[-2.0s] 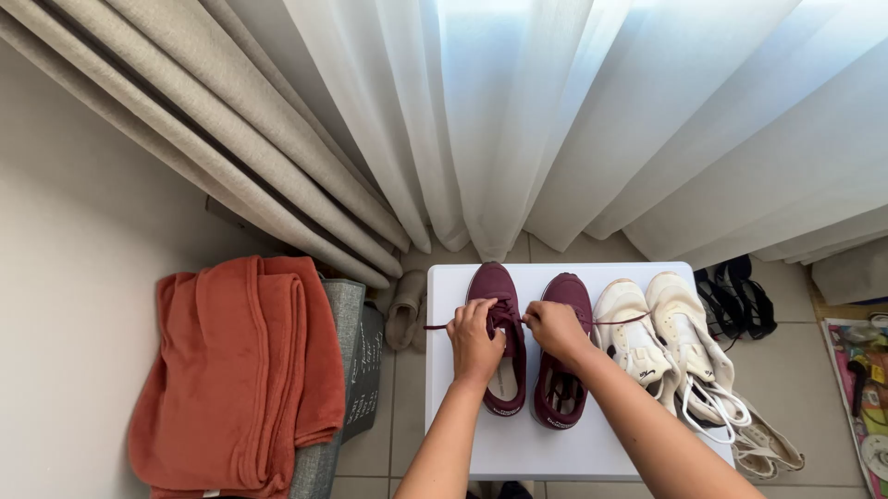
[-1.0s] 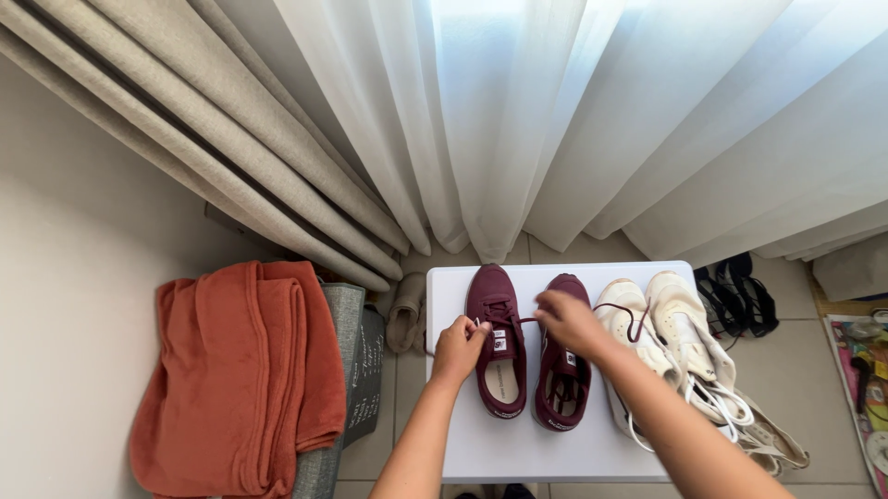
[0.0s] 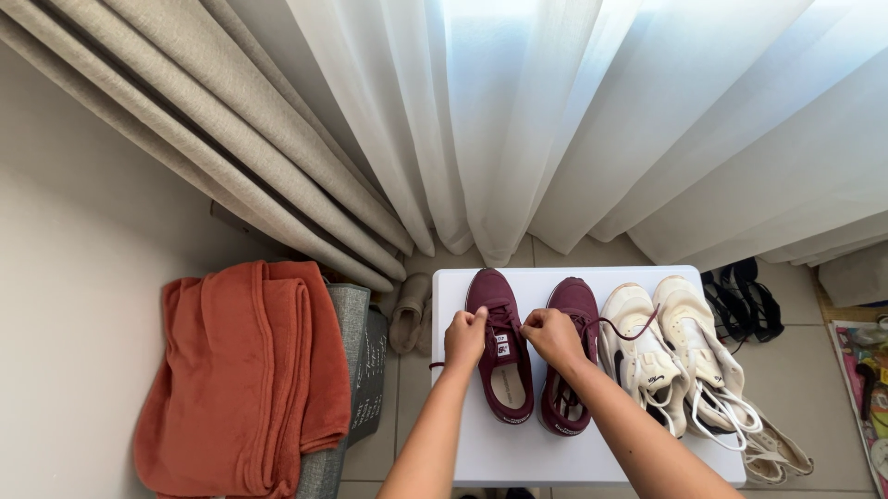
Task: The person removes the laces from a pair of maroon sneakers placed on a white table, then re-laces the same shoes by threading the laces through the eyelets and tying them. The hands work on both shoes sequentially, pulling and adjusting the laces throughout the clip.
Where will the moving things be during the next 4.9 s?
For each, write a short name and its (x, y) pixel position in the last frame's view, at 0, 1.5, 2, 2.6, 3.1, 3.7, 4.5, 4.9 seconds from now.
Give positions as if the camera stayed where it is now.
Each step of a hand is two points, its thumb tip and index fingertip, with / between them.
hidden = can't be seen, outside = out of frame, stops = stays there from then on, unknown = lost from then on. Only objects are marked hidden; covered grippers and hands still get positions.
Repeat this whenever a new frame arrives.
maroon shoelace: (505, 322) (507, 320) (506, 318) (517, 286) (521, 315) (500, 322) stops
left hand: (483, 310)/(476, 326) (493, 331)/(481, 338) (445, 314)/(452, 322) (523, 233)/(523, 225) (491, 194)/(495, 197) (505, 359)/(491, 346) (480, 343)/(482, 339) (483, 339)/(486, 335)
right hand: (522, 326)/(526, 328) (527, 323)/(538, 324) (581, 298)/(589, 313) (591, 250)/(577, 231) (616, 196)/(601, 187) (508, 328)/(510, 329) (500, 339)/(501, 334) (503, 339)/(502, 334)

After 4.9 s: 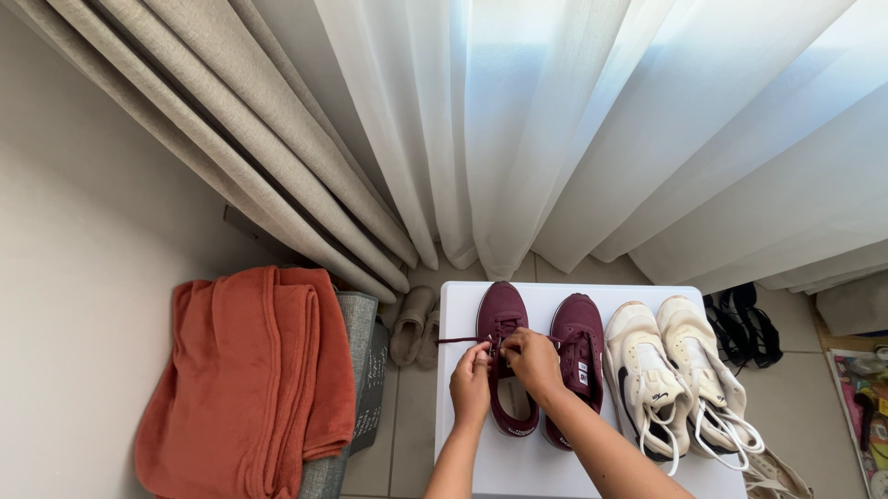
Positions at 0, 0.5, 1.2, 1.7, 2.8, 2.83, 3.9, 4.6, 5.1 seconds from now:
maroon shoelace: (502, 335) (494, 336) (500, 340) (479, 353) (487, 340) (487, 339) (466, 345) (481, 346) (481, 345)
left hand: (487, 350)/(490, 346) (463, 352)/(467, 354) (448, 356)/(452, 354) (286, 404)/(301, 395) (434, 309)/(436, 307) (426, 308)/(429, 308) (515, 318)/(520, 303) (518, 346)/(513, 344) (516, 346)/(510, 350)
right hand: (506, 351)/(505, 346) (512, 337)/(506, 332) (522, 352)/(534, 351) (526, 352)/(540, 350) (526, 359)/(527, 338) stops

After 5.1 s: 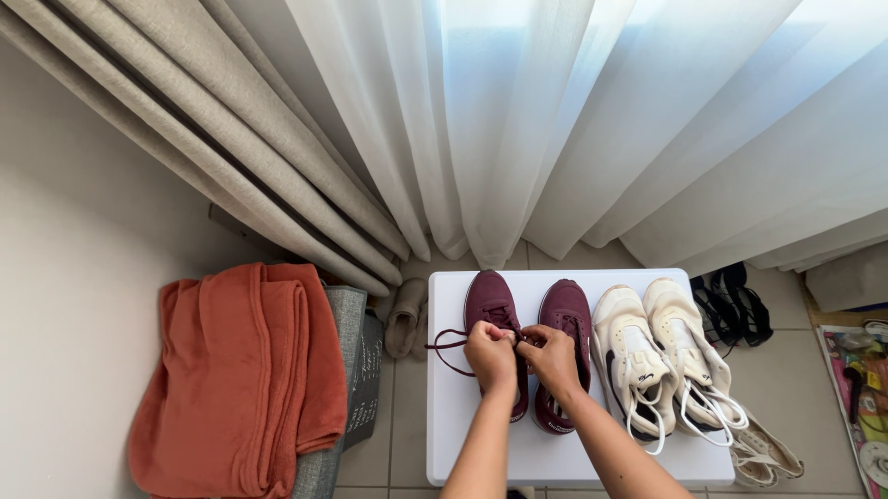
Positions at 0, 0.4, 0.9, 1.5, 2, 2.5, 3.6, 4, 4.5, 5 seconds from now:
maroon shoelace: (473, 337) (472, 338) (476, 331) (521, 332) (502, 329) (506, 333) (508, 330) (503, 324) stops
left hand: (508, 336)/(501, 340) (512, 336)/(500, 342) (505, 333)/(505, 329) (505, 342)/(508, 327) (499, 344)/(478, 322) (491, 344)/(477, 336) (478, 293)/(495, 310) (472, 303)/(473, 293) (501, 354)/(485, 353) (489, 343)/(488, 347)
right hand: (520, 344)/(521, 332) (519, 344)/(520, 332) (517, 332)/(515, 336) (656, 331)/(659, 331) (516, 330)/(512, 318) (560, 337)/(564, 334) (602, 289)/(584, 305) (546, 320)/(538, 306) (547, 310)/(539, 307) (507, 346)/(505, 339)

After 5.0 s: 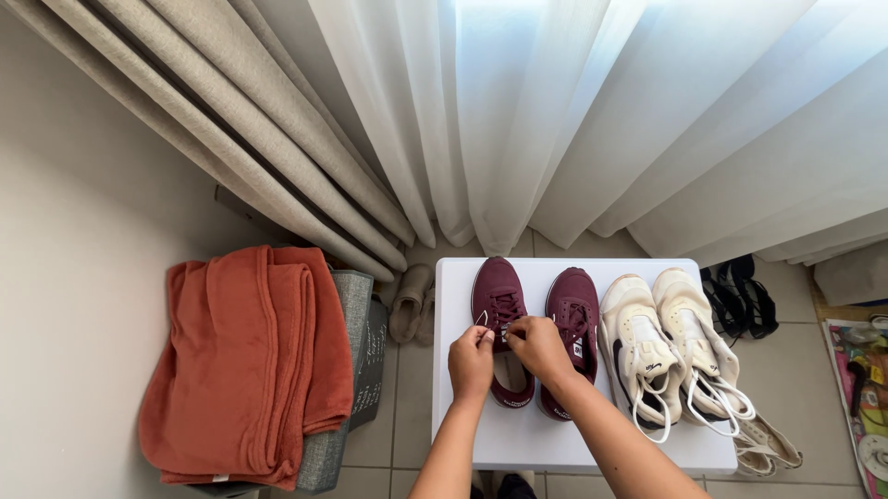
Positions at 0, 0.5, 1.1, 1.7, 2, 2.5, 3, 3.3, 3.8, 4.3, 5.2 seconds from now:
maroon shoelace: (505, 310) (502, 310) (506, 314) (505, 318) (507, 313) (488, 325) (459, 337) (466, 328) (497, 317) (461, 314) (503, 306)
left hand: (492, 332)/(491, 336) (487, 330)/(488, 336) (492, 336)/(490, 342) (488, 342)/(492, 340) (492, 338)/(494, 336) (456, 331)/(456, 334) (312, 347)/(318, 350) (370, 319)/(373, 319) (494, 332)/(484, 327) (375, 249)/(380, 246) (499, 327)/(505, 317)
right hand: (510, 335)/(508, 328) (505, 334)/(505, 331) (506, 334)/(507, 330) (510, 339)/(505, 337) (505, 337)/(503, 332) (504, 314)/(515, 327) (525, 338)/(508, 315) (515, 342)/(520, 327) (524, 340)/(520, 331) (505, 324)/(493, 317) (499, 250)/(493, 240)

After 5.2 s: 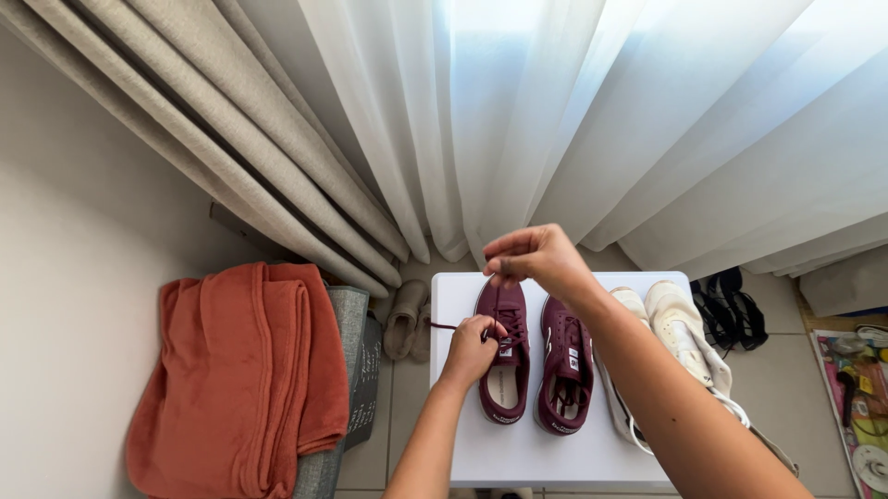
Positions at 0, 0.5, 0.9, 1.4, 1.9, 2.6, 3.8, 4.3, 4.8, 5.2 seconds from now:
maroon shoelace: (499, 316) (524, 309) (507, 316) (493, 328) (491, 329) (494, 330) (520, 335) (520, 329) (515, 309) (493, 313)
left hand: (496, 336)/(501, 327) (521, 226)/(530, 244) (510, 331)/(513, 331) (511, 351)/(512, 351) (512, 351)/(513, 351) (519, 354)/(517, 347) (495, 345)/(479, 341) (406, 285)/(426, 297) (491, 230)/(493, 217) (497, 354)/(470, 318)
right hand: (494, 260)/(488, 251) (570, 219)/(557, 199) (518, 350)/(525, 337) (525, 351)/(526, 333) (524, 352)/(529, 338) (530, 350)/(528, 342) (550, 354)/(547, 328) (613, 276)/(622, 302) (540, 228)/(543, 223) (518, 362)/(526, 320)

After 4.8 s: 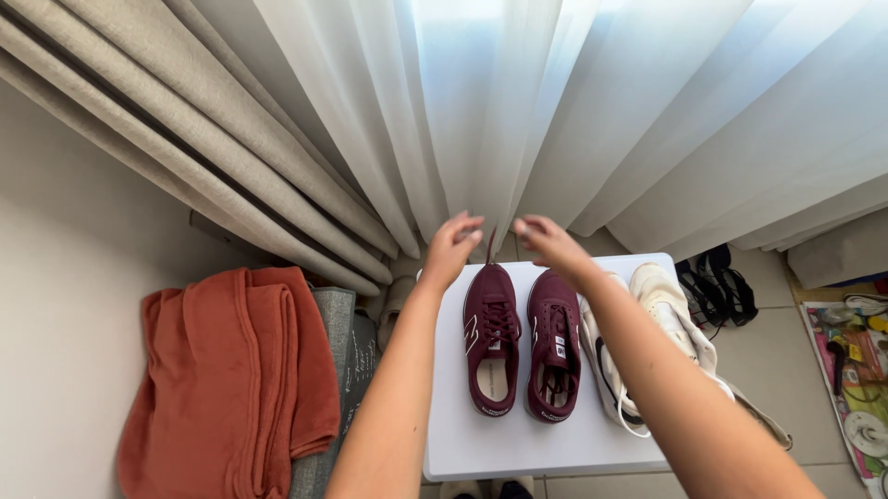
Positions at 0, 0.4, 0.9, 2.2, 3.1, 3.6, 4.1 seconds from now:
maroon sneaker: (491, 340) (491, 343) (467, 341) stops
maroon shoelace: (495, 312) (474, 317) (474, 317) (466, 328) stops
left hand: (475, 233)/(477, 221) (489, 355)/(462, 321) (461, 373)/(441, 327) (465, 330)/(474, 333) (475, 329)/(481, 333) (471, 333)/(472, 326) (473, 344)/(473, 338)
right hand: (523, 228)/(526, 224) (510, 362)/(516, 320) (490, 360)/(493, 315) (492, 354)/(491, 337) (483, 344)/(485, 338) (479, 337)/(479, 336) (483, 334)/(483, 334)

